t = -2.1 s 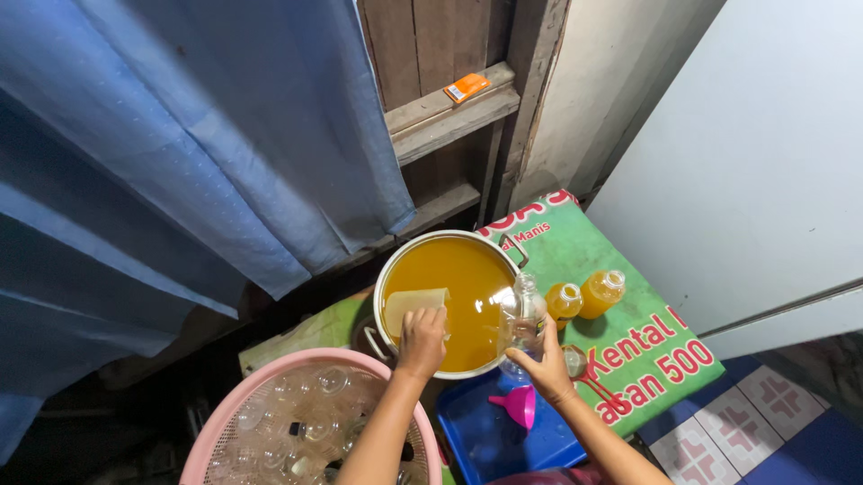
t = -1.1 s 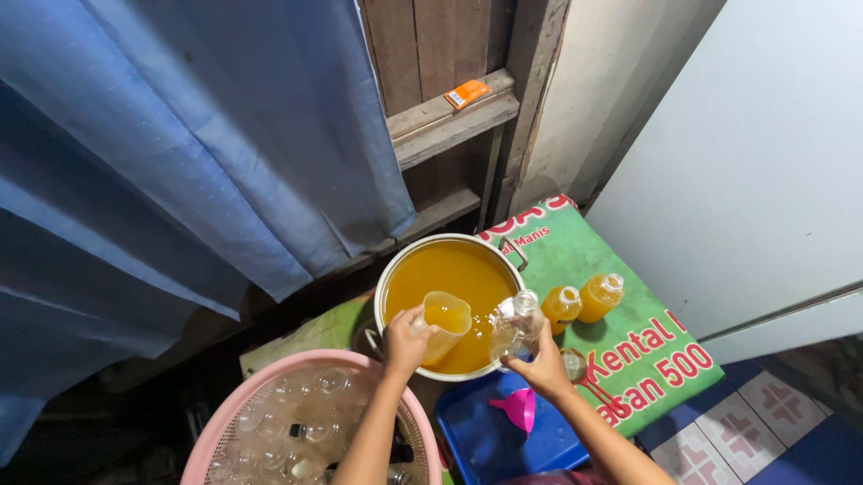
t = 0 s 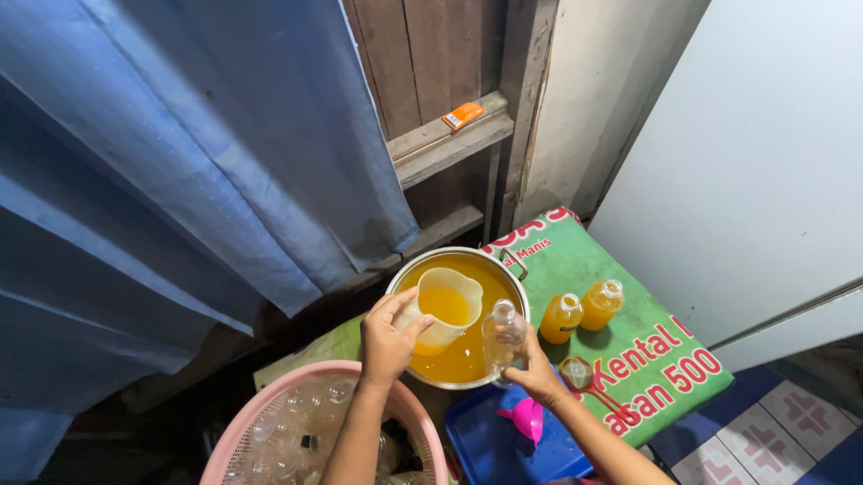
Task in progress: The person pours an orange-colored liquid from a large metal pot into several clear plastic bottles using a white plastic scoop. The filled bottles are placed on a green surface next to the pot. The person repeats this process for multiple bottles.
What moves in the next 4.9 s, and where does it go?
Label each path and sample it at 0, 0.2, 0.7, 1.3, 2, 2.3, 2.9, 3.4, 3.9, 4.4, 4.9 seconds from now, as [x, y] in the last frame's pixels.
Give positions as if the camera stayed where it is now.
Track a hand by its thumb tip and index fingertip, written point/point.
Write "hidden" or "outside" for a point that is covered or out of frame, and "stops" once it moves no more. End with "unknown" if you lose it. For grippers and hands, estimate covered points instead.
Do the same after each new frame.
left hand: [430, 318]/[416, 290] [429, 316]/[414, 289] [441, 314]/[423, 290] [433, 311]/[419, 284] [436, 314]/[430, 282] [438, 315]/[433, 282] [443, 314]/[439, 281] [446, 313]/[443, 278] [449, 308]/[447, 274] stops
right hand: [504, 370]/[507, 318] [513, 372]/[509, 316] [491, 344]/[506, 303] [499, 346]/[523, 300] [495, 352]/[513, 306] stops

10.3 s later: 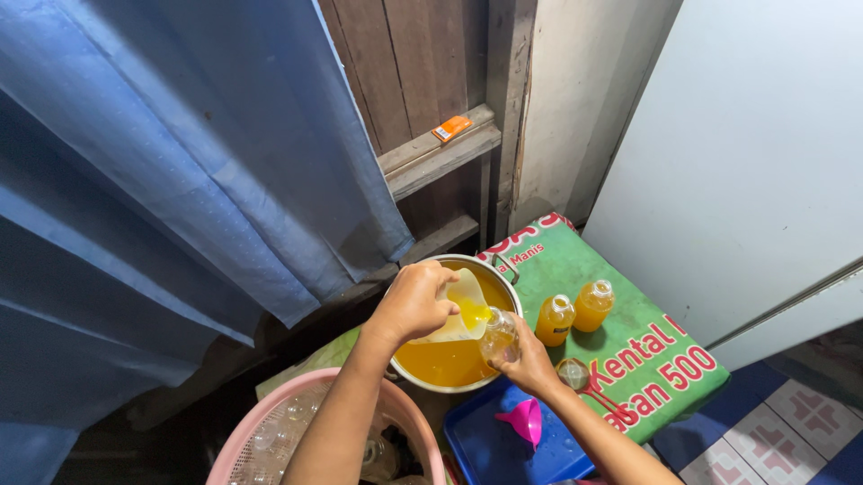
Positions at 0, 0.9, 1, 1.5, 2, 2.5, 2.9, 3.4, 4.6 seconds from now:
left hand: [456, 309]/[457, 276] [460, 308]/[461, 277] [461, 308]/[462, 276] [462, 308]/[465, 278] [463, 308]/[466, 279] [465, 306]/[469, 280] [467, 307]/[470, 279] [469, 309]/[476, 281] [469, 304]/[476, 289]

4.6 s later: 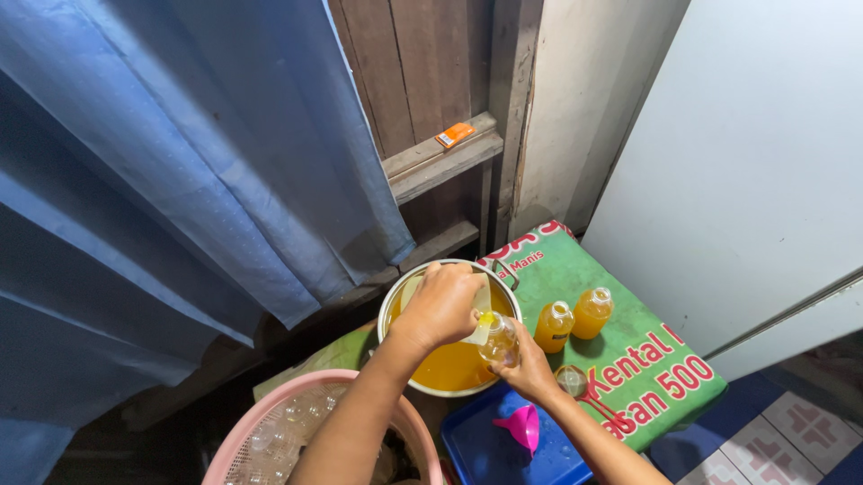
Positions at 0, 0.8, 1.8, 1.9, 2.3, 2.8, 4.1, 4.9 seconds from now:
white plastic scoop: [453, 302] [442, 297] [435, 294] [435, 294] [436, 292] [434, 292] [411, 326] [429, 334]
left hand: [472, 309]/[478, 295] [472, 307]/[477, 299] [480, 315]/[484, 306] [482, 314]/[487, 309] [492, 316]/[494, 311] [487, 317]/[490, 309] [438, 349]/[440, 348] [421, 335]/[413, 315]

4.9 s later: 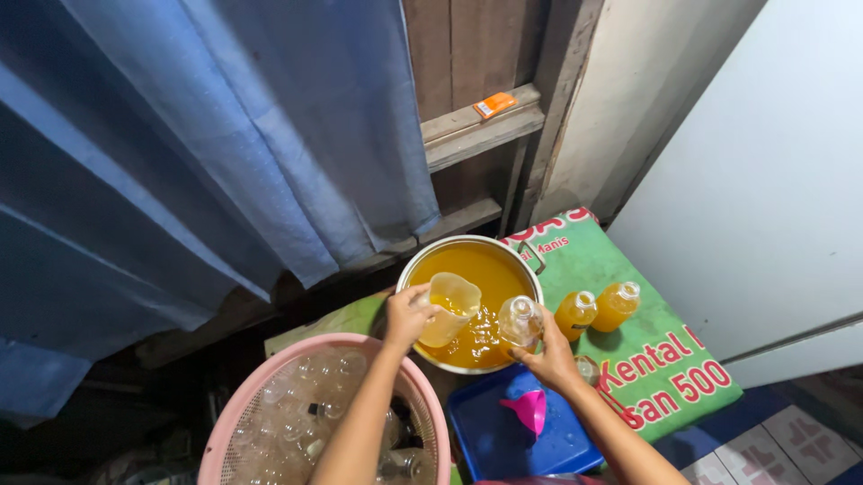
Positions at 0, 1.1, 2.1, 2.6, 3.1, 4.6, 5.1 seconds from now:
white plastic scoop: [448, 307] [477, 296] [484, 295] [486, 293] stops
left hand: [440, 308]/[433, 287] [467, 297]/[466, 265] [482, 296]/[482, 265] [485, 293]/[487, 262] [488, 292]/[490, 261] [491, 291]/[495, 260] [493, 291]/[498, 261]

